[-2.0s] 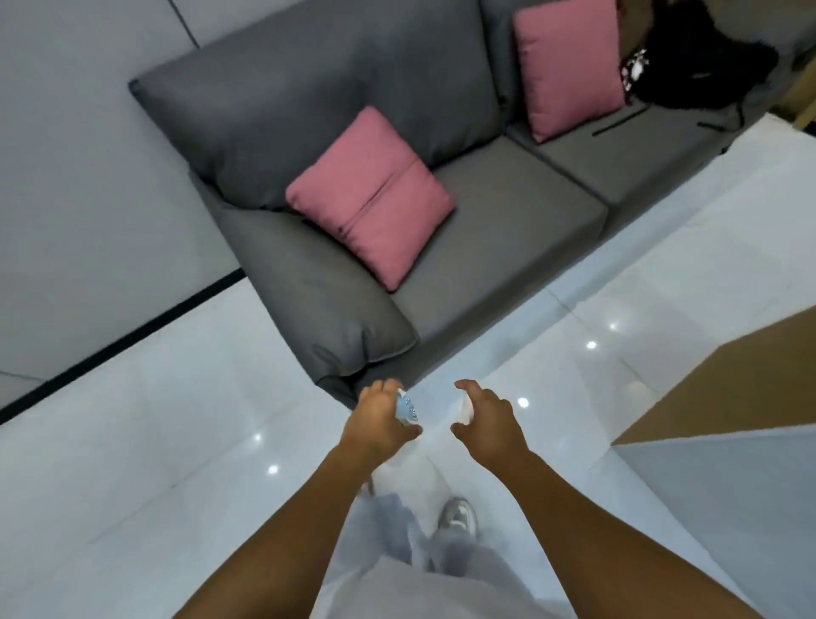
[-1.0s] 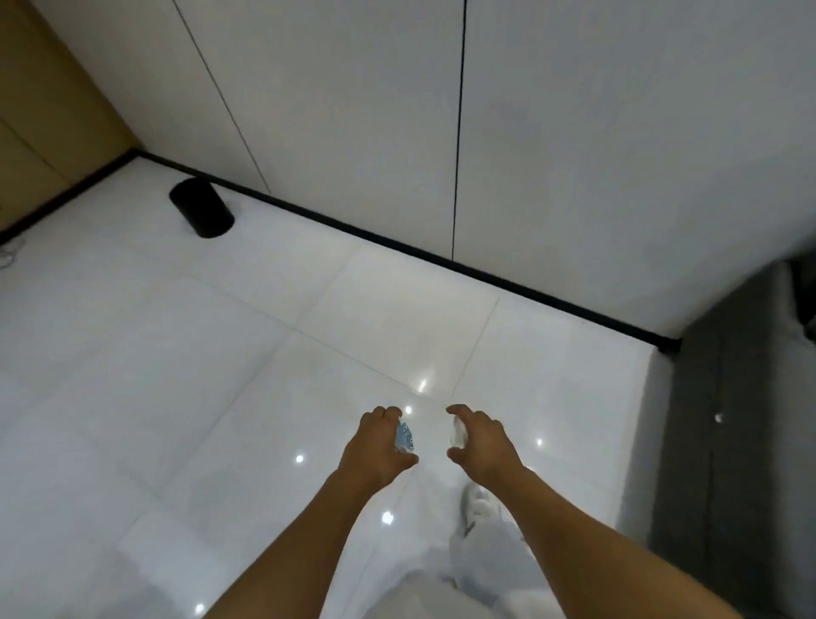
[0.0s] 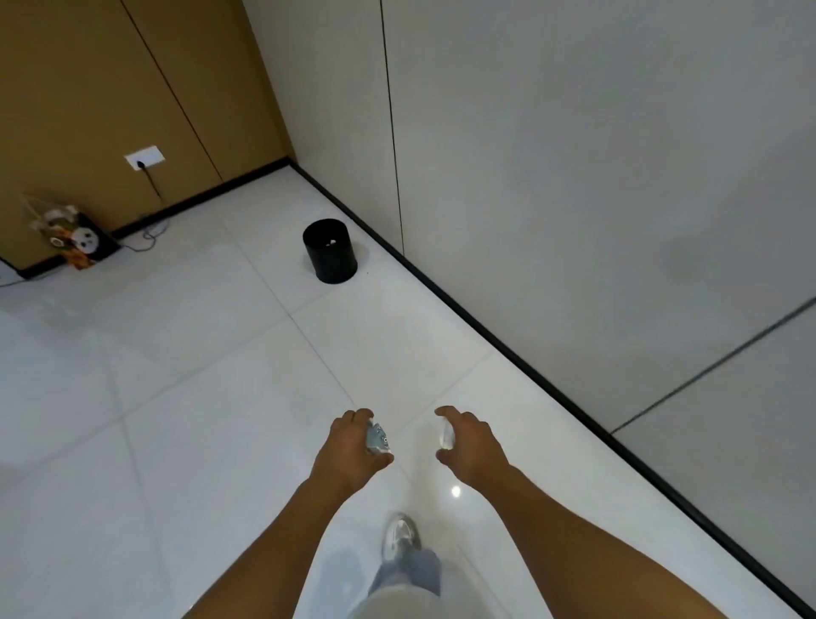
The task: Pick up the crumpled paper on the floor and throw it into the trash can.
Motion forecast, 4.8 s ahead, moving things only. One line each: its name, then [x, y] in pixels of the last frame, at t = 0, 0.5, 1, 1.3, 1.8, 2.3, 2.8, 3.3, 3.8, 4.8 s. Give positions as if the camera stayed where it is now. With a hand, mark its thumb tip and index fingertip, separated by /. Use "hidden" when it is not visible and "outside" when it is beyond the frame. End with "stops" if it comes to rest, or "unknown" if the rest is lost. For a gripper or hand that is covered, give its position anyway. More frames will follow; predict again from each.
crumpled blue and white paper cup: [376, 437] [331, 277] [319, 192] [300, 173] [294, 157] [301, 191] [303, 203] hidden hidden hidden
crumpled white paper cup: [446, 433] [384, 278] [363, 184] [338, 166] [326, 148] [322, 179] hidden hidden hidden hidden
left hand: [393, 453]/[373, 414] [344, 283]/[327, 263] [330, 194]/[314, 185] [310, 174]/[296, 168] [303, 156]/[289, 156] [308, 189]/[295, 190] [310, 201]/[297, 202] [312, 196]/[301, 199] [279, 170]/[269, 176] [301, 248]/[294, 270]
right hand: [437, 448]/[437, 407] [378, 287]/[377, 265] [359, 189]/[355, 176] [334, 171]/[333, 160] [324, 151]/[323, 145] [318, 181]/[319, 177] [316, 199]/[317, 195] [322, 193]/[323, 190] [287, 167]/[281, 166] [293, 243]/[271, 257]

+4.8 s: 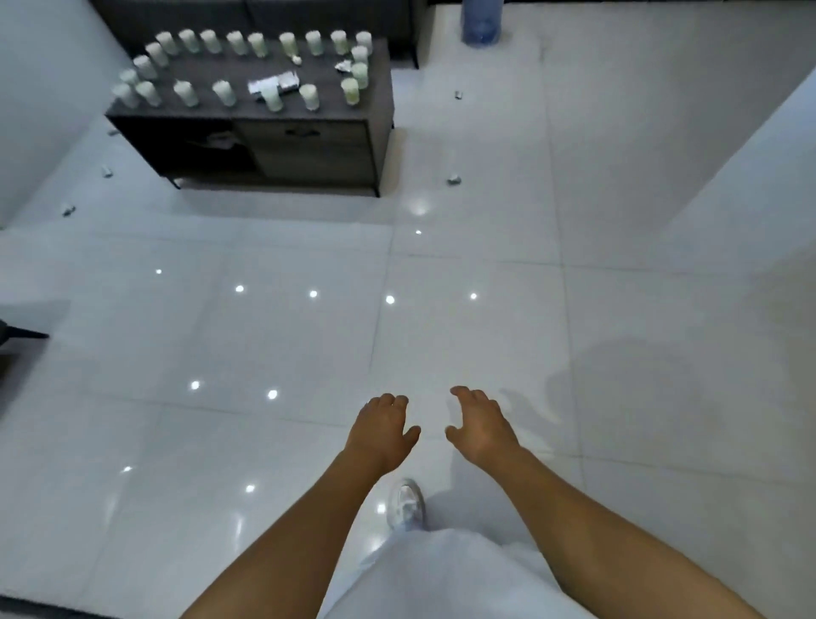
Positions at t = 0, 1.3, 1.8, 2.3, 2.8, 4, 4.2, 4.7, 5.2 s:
crushed blue and white paper cup: [69, 211] [69, 211] [69, 211] [69, 211] [69, 211] [69, 211] [69, 211] [65, 213] [32, 186]
left hand: [418, 421]/[405, 395] [87, 211]/[76, 215] outside outside outside outside [9, 168]/[13, 170] [41, 204]/[43, 205] [24, 186]/[29, 182]
right hand: [448, 423]/[454, 385] [136, 201]/[131, 189] [38, 153]/[36, 145] outside outside outside [27, 166]/[31, 165] [68, 210]/[63, 207] [28, 184]/[35, 179]

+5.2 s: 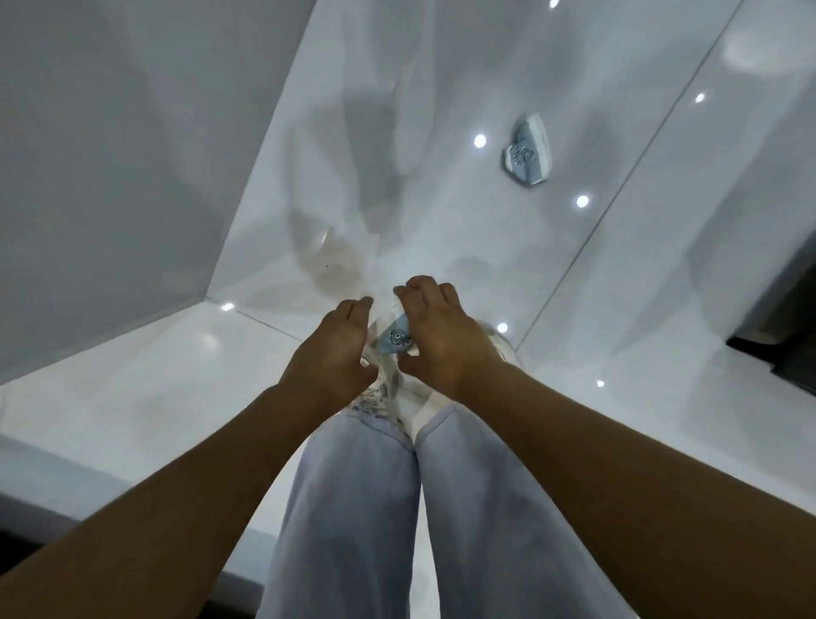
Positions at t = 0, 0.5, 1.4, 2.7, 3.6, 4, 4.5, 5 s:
crushed blue and white paper cup: [393, 332] [414, 435] [535, 92] outside hidden hidden hidden hidden
flattened blue and white paper cup: [528, 152] [528, 152] [528, 152] outside hidden hidden hidden hidden
left hand: [384, 358]/[372, 291] [425, 419]/[447, 350] [504, 118]/[546, 25] outside unknown
right hand: [399, 353]/[396, 285] [441, 431]/[437, 232] [579, 149]/[601, 94] outside unknown

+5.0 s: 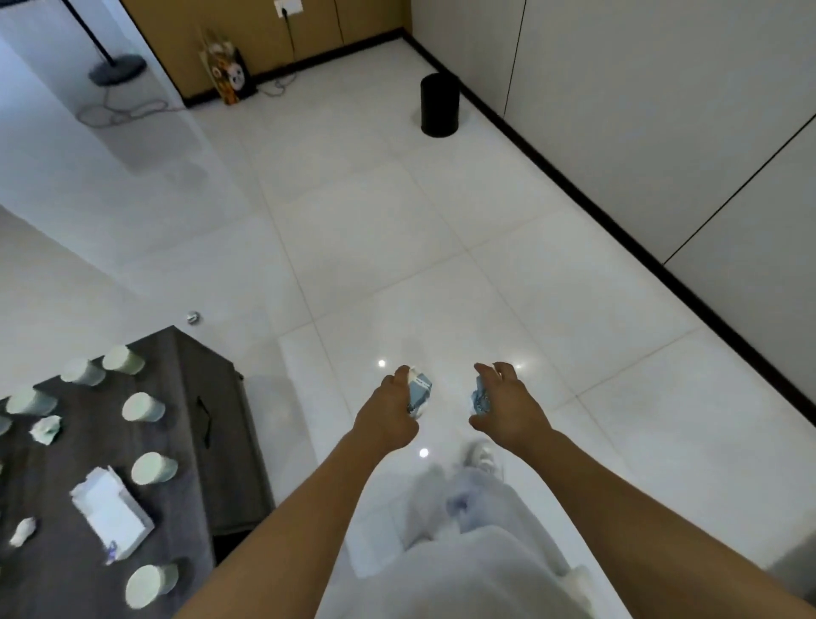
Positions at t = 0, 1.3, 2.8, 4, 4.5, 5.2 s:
crushed blue and white paper cup: [418, 389] [466, 56] outside [440, 60] hidden hidden
flattened blue and white paper cup: [481, 396] [505, 59] outside hidden hidden hidden
left hand: [412, 415]/[410, 370] [464, 64]/[461, 48] outside [446, 60]/[430, 63] [434, 12]/[427, 18] outside/[430, 3]
right hand: [473, 418]/[476, 364] [501, 59]/[503, 47] outside [458, 59]/[458, 59] [443, 10]/[438, 14] outside

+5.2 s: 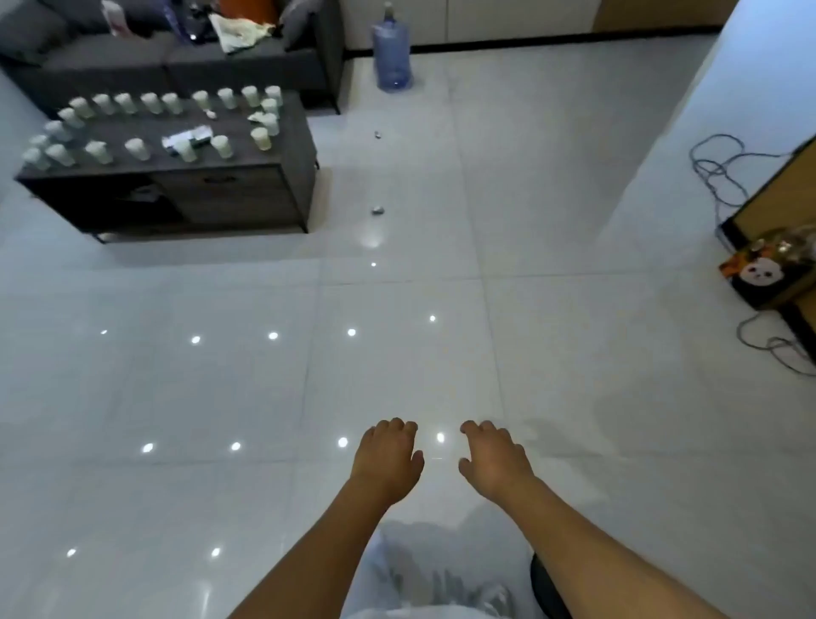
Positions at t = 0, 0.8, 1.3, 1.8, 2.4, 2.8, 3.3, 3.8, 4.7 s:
left hand: [422, 444]/[414, 421] [42, 412]/[41, 407] outside outside outside outside outside outside outside
right hand: [463, 453]/[463, 426] [94, 378]/[95, 365] [2, 280]/[5, 273] outside outside outside outside outside outside

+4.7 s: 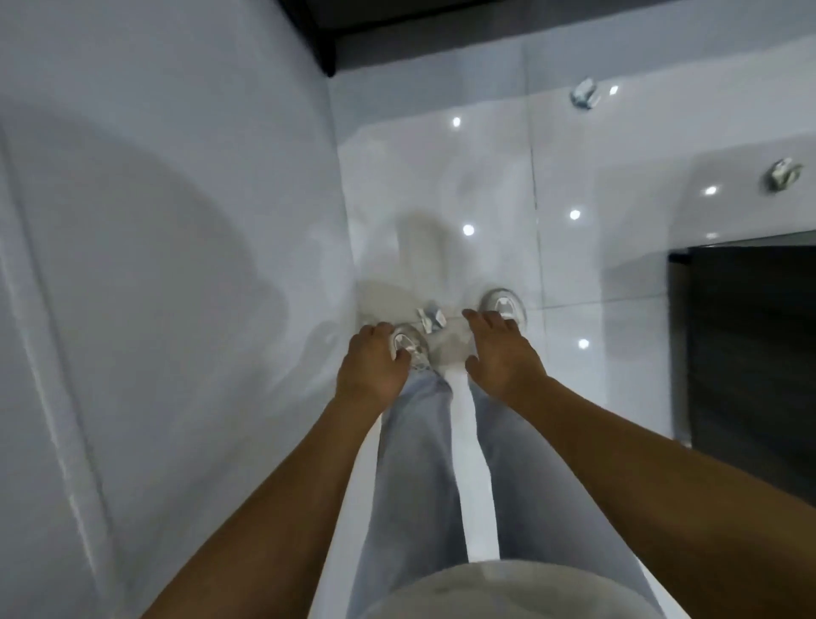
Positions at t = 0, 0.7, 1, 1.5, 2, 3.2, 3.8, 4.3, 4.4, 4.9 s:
crumpled teal and white paper cup: [432, 319] [424, 322] [428, 310] [474, 258] [567, 198] [591, 46] [576, 64] outside outside outside
small crumpled white and blue paper cup: [584, 93] [584, 93] [584, 93] [584, 93] [584, 93] [584, 93] [598, 87] outside outside outside
left hand: [403, 345]/[391, 327] [407, 324]/[403, 313] [412, 317]/[407, 306] [465, 279]/[470, 222] [574, 198]/[588, 151] [598, 50]/[605, 13] [580, 74]/[586, 49] outside outside outside
right hand: [471, 355]/[466, 309] [436, 332]/[419, 310] [435, 320]/[427, 292] [474, 278]/[481, 226] [563, 191]/[599, 121] [619, 82]/[632, 58] [596, 99]/[602, 79] outside outside outside

